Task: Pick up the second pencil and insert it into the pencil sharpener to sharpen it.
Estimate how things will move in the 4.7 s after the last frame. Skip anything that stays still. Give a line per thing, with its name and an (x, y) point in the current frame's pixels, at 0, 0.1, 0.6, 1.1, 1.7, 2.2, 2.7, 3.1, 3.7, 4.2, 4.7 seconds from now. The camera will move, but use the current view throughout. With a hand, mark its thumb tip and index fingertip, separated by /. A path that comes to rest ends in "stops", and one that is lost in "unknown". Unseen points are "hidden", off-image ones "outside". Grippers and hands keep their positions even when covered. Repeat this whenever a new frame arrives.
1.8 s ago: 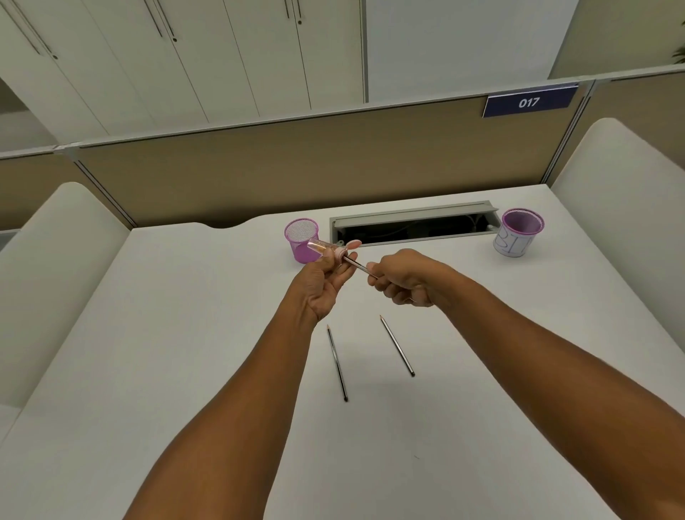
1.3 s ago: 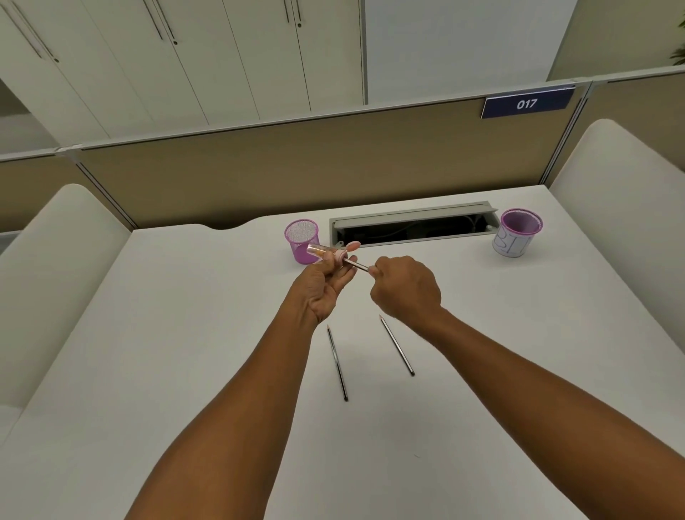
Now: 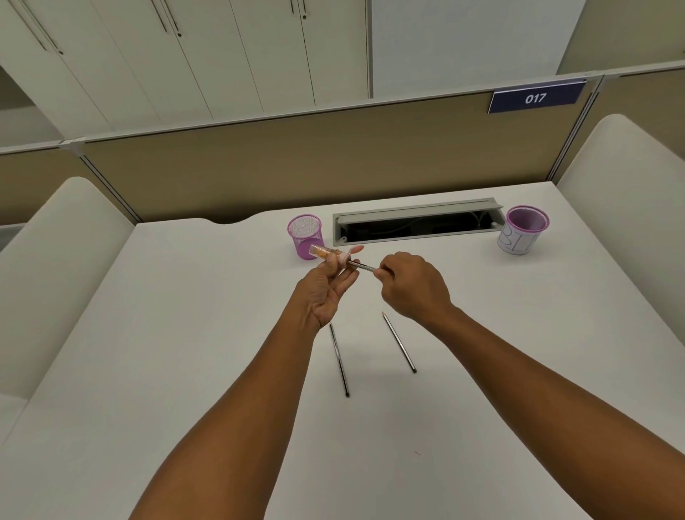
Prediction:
black and silver striped pencil: (375, 270) (373, 269) (373, 267) (367, 269) (371, 267) (378, 273) (374, 271) (374, 263) (375, 263) (374, 264) (369, 256)
right hand: (380, 264)/(385, 274) (379, 265)/(385, 278) (379, 262)/(384, 270) (367, 265)/(375, 276) (371, 262)/(376, 277) (383, 269)/(376, 287) (379, 260)/(381, 281) (377, 259)/(385, 266) (375, 262)/(385, 268) (375, 254)/(375, 280) (379, 257)/(384, 265)

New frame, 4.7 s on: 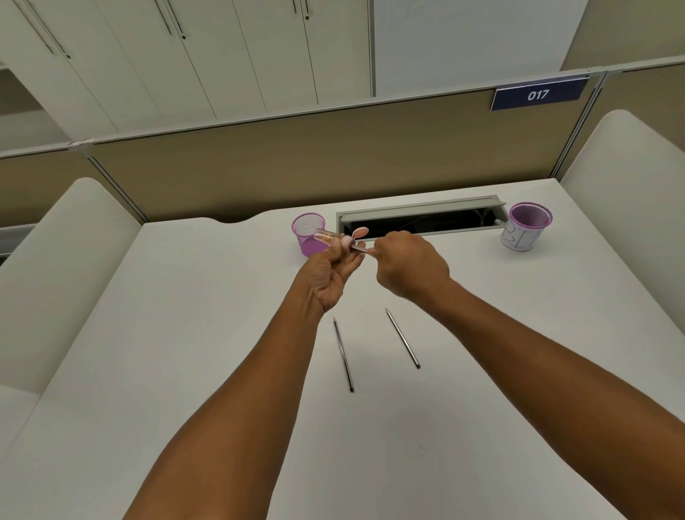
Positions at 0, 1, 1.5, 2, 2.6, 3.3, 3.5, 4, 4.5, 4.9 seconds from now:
clear and pink pencil sharpener: (333, 238) (335, 246) (330, 245) (336, 246) (339, 242) (341, 246) (332, 245) (335, 248) (335, 248) (332, 259)
black and silver striped pencil: (372, 252) (383, 267) (383, 269) (386, 262) (377, 262) (383, 267) (379, 267) (387, 272) (390, 275) (426, 311)
left hand: (344, 244)/(350, 242) (344, 251)/(353, 249) (340, 247)/(341, 244) (348, 249)/(356, 247) (349, 245)/(358, 243) (351, 249)/(361, 249) (343, 247)/(354, 248) (344, 252)/(352, 251) (345, 250)/(355, 250) (340, 261)/(349, 262)
right hand: (382, 253)/(387, 260) (381, 257)/(377, 276) (380, 266)/(384, 272) (382, 258)/(387, 262) (369, 262)/(379, 267) (377, 255)/(379, 278) (378, 259)/(384, 275) (381, 267)/(383, 276) (383, 272)/(386, 276) (421, 304)/(419, 309)

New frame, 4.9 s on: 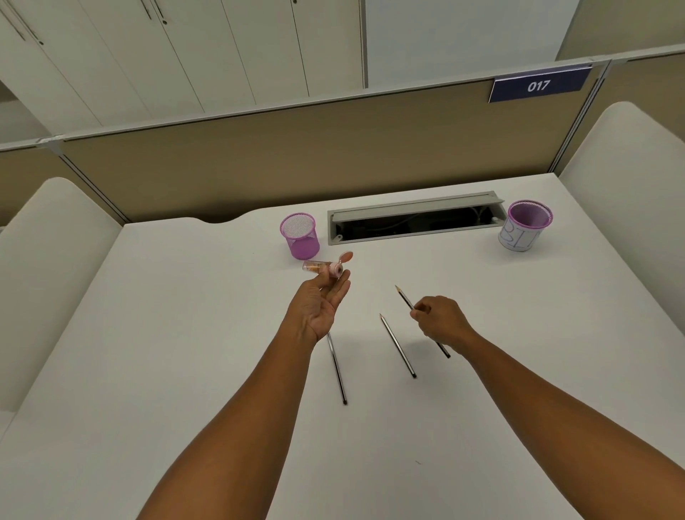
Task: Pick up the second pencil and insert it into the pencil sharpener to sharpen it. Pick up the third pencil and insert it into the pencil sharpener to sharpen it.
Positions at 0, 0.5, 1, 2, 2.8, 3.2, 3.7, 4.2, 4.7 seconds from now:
clear and pink pencil sharpener: (322, 267) (327, 280) (330, 281) (316, 275) (315, 263) (314, 253) (322, 247) (335, 245) (330, 240)
black and silver striped pencil: (422, 321) (419, 341) stops
black and silver striped pencil: (336, 366) (336, 366) (336, 366) (335, 362) (366, 318) (387, 278) (387, 263) (388, 265) (389, 254)
left hand: (330, 269)/(340, 271) (334, 280)/(344, 281) (335, 281)/(345, 282) (321, 275)/(331, 275) (321, 264)/(330, 265) (321, 252)/(329, 253) (333, 246)/(341, 246) (344, 245)/(354, 247) (344, 239)/(352, 241)
right hand: (417, 313)/(415, 318) (414, 329)/(413, 332) (412, 333)/(412, 334) (327, 356)/(342, 349) (364, 317)/(367, 317) (392, 280)/(387, 280) (393, 267)/(391, 263) (393, 262)/(390, 270) (399, 251)/(409, 261)

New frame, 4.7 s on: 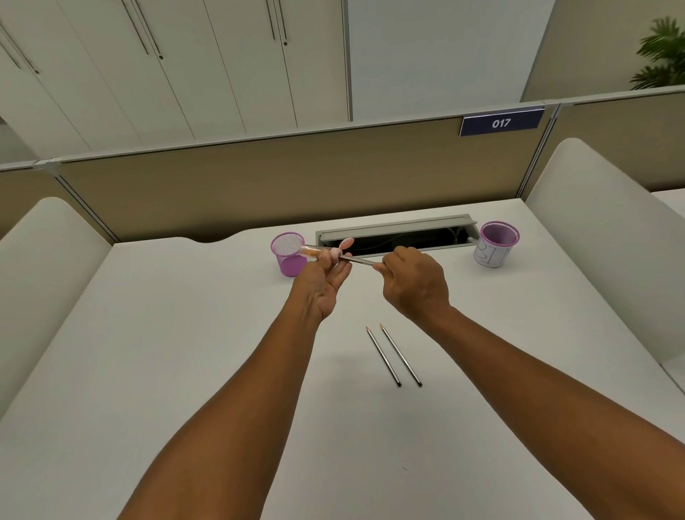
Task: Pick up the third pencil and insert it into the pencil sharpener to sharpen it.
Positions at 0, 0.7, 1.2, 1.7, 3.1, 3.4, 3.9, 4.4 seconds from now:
clear and pink pencil sharpener: (320, 253) (313, 266) (308, 266) (316, 256) (315, 253) (317, 252) (317, 258) (312, 257)
black and silver striped pencil: (374, 264) (364, 272) (361, 278) (365, 280) (362, 272) (365, 267) (363, 280) (364, 266)
left hand: (332, 252)/(340, 253) (326, 269)/(330, 265) (320, 267)/(326, 263) (328, 261)/(335, 260) (328, 255)/(337, 255) (329, 255)/(337, 255) (332, 261)/(336, 258) (321, 250)/(329, 253)
right hand: (382, 262)/(392, 271) (367, 266)/(374, 271) (365, 275)/(374, 282) (371, 272)/(371, 291) (364, 264)/(374, 282) (371, 262)/(379, 277) (362, 272)/(374, 289) (374, 268)/(379, 272)

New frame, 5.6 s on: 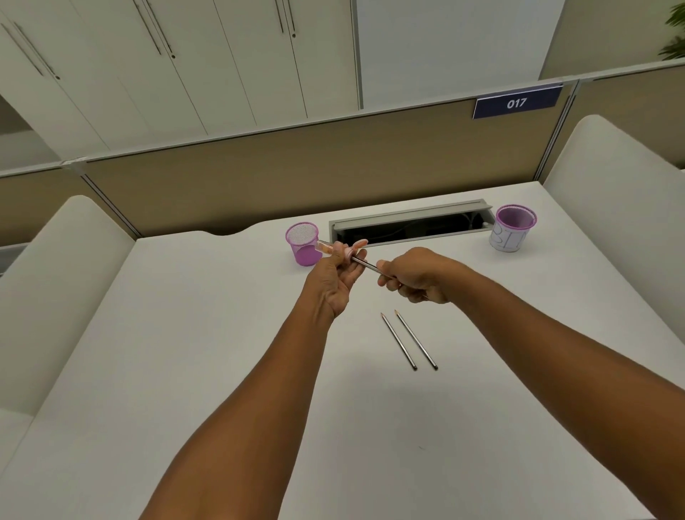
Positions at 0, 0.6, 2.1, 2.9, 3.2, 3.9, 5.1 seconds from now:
black and silver striped pencil: (380, 271) (383, 272) (380, 266) (387, 263) (384, 257) (382, 264) (388, 264)
right hand: (381, 262)/(383, 285) (385, 263)/(382, 281) (385, 262)/(381, 279) (390, 257)/(387, 277) (386, 254)/(396, 260) (384, 260)/(397, 268) (391, 256)/(390, 278)

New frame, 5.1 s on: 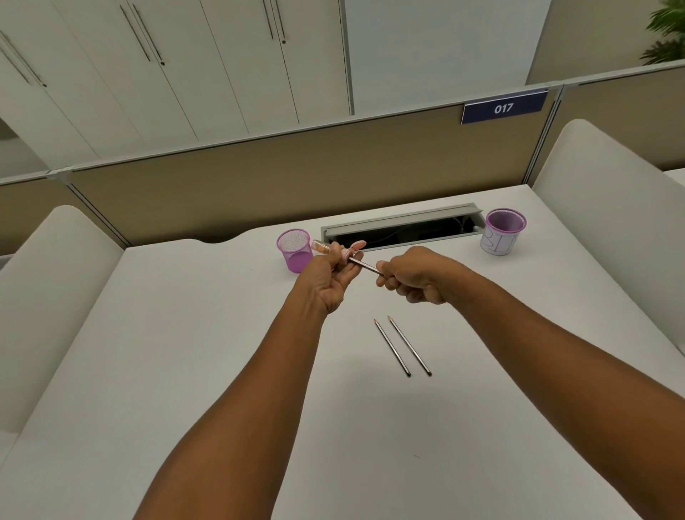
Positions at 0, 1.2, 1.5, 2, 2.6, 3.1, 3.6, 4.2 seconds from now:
clear and pink pencil sharpener: (332, 251) (326, 254) (326, 254) (331, 253) (332, 250) (333, 246) (317, 247) (316, 248)
left hand: (342, 249)/(345, 250) (335, 249)/(340, 252) (336, 249)/(342, 252) (345, 250)/(351, 252) (344, 246)/(349, 248) (343, 244)/(352, 246) (328, 243)/(334, 248) (328, 245)/(333, 248)
right hand: (381, 264)/(380, 286) (386, 266)/(393, 279) (384, 269)/(393, 276) (382, 262)/(392, 276) (380, 266)/(386, 272) (378, 263)/(384, 282) (384, 267)/(382, 286) (377, 281)/(383, 284)

